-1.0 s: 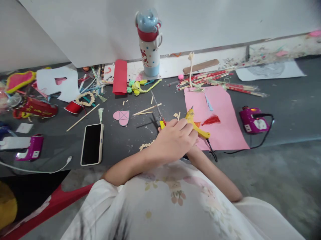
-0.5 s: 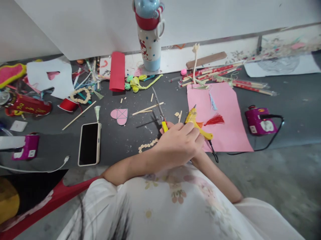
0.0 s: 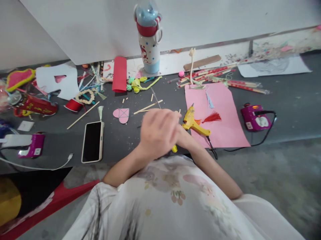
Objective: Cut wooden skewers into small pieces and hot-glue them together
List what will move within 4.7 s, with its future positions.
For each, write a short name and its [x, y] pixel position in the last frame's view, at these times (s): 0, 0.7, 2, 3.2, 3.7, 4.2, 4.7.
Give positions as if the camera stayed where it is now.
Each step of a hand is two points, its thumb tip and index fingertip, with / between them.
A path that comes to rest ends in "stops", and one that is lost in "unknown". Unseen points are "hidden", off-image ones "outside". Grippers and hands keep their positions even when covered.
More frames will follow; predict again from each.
yellow and red scissors: [160, 108] [169, 125] [164, 115] hidden [167, 122] [173, 126] [187, 125]
wooden skewer: [148, 107] [148, 114] [151, 110] [106, 114] [108, 112] [111, 110] [153, 92]
left hand: [174, 122]/[180, 116] [148, 120]/[151, 123] [193, 139]/[194, 133] [162, 132]/[166, 125] [108, 112]/[110, 110] [108, 110]/[109, 110] [150, 94]/[154, 89]
right hand: [167, 126]/[167, 129] [170, 136]/[176, 129] [163, 127]/[164, 125] unknown

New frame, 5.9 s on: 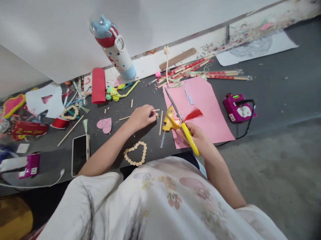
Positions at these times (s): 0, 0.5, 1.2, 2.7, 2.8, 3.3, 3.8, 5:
yellow and red scissors: [183, 123] [183, 125] [182, 125] [180, 125] [180, 125] [179, 125] [181, 124] [155, 137]
wooden skewer: [154, 111] [156, 125] [147, 112] [150, 112] [150, 112] [149, 112] [140, 112] [111, 143]
left hand: [154, 116]/[152, 117] [156, 128]/[157, 127] [151, 117]/[150, 118] [153, 114]/[153, 113] [153, 114]/[153, 114] [153, 114]/[154, 114] [142, 116]/[144, 114] [117, 141]/[123, 142]
right hand: [174, 133]/[182, 133] [175, 132]/[183, 134] [174, 133]/[181, 134] [173, 131]/[178, 133] [173, 131]/[178, 133] [173, 131]/[178, 133] [174, 131]/[181, 133] [148, 147]/[158, 146]

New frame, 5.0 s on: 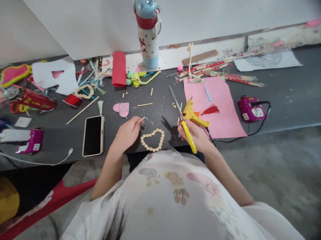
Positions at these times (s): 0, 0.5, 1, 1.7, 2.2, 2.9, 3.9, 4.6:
yellow and red scissors: [183, 121] [172, 125] [170, 127] [169, 126] [173, 124] [171, 125] [174, 125] [175, 125]
wooden skewer: [141, 120] [146, 112] [148, 112] [151, 112] [142, 108] [148, 109] [153, 112] [157, 111]
left hand: [140, 122]/[143, 125] [148, 114]/[149, 116] [149, 115]/[150, 116] [150, 114]/[151, 115] [141, 107]/[140, 107] [147, 111]/[145, 111] [154, 112]/[156, 115] [156, 113]/[157, 120]
right hand: [175, 129]/[182, 130] [169, 135]/[176, 135] [167, 136]/[174, 137] [166, 136]/[173, 135] [169, 135]/[176, 135] [166, 136]/[175, 136] [169, 134]/[177, 133] [172, 134]/[180, 134]

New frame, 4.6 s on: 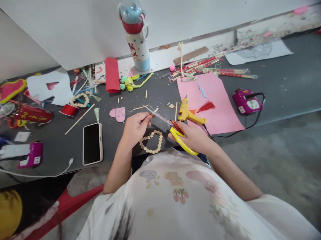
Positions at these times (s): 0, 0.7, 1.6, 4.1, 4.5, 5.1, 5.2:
yellow and red scissors: [172, 126] [176, 124] [179, 119] hidden [171, 130] [171, 121] [172, 121]
wooden skewer: [151, 114] [162, 113] [165, 107] hidden [146, 98] [151, 109] [151, 109]
left hand: [151, 116]/[153, 122] [162, 114]/[161, 120] [163, 110]/[164, 115] [189, 117]/[190, 121] [173, 109]/[177, 105] [148, 114]/[151, 111] [148, 116]/[152, 113]
right hand: [169, 135]/[177, 134] [173, 129]/[179, 133] [176, 124]/[183, 129] unknown

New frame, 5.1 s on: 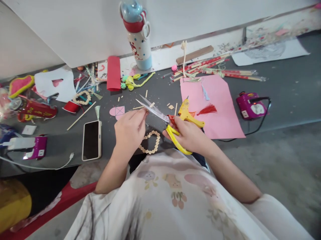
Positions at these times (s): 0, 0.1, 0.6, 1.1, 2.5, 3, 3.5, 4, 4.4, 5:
yellow and red scissors: [168, 123] [168, 123] [166, 124] [165, 124] hidden hidden [154, 119] [161, 124] [168, 125] [169, 125]
wooden skewer: [147, 110] [148, 110] [148, 112] [148, 112] hidden hidden [138, 104] [148, 110] [153, 113] [153, 114]
left hand: [144, 116]/[147, 113] [143, 117]/[148, 114] [143, 118]/[147, 120] [144, 117]/[147, 123] unknown

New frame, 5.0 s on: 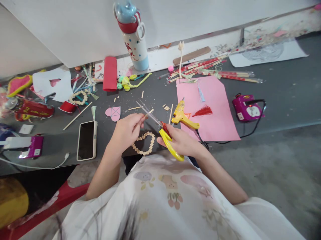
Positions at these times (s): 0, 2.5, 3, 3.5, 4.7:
yellow and red scissors: [162, 127] hidden hidden hidden [240, 103]
wooden skewer: [146, 115] hidden hidden hidden [235, 81]
left hand: [141, 120]/[142, 127] [188, 125]/[184, 126] unknown

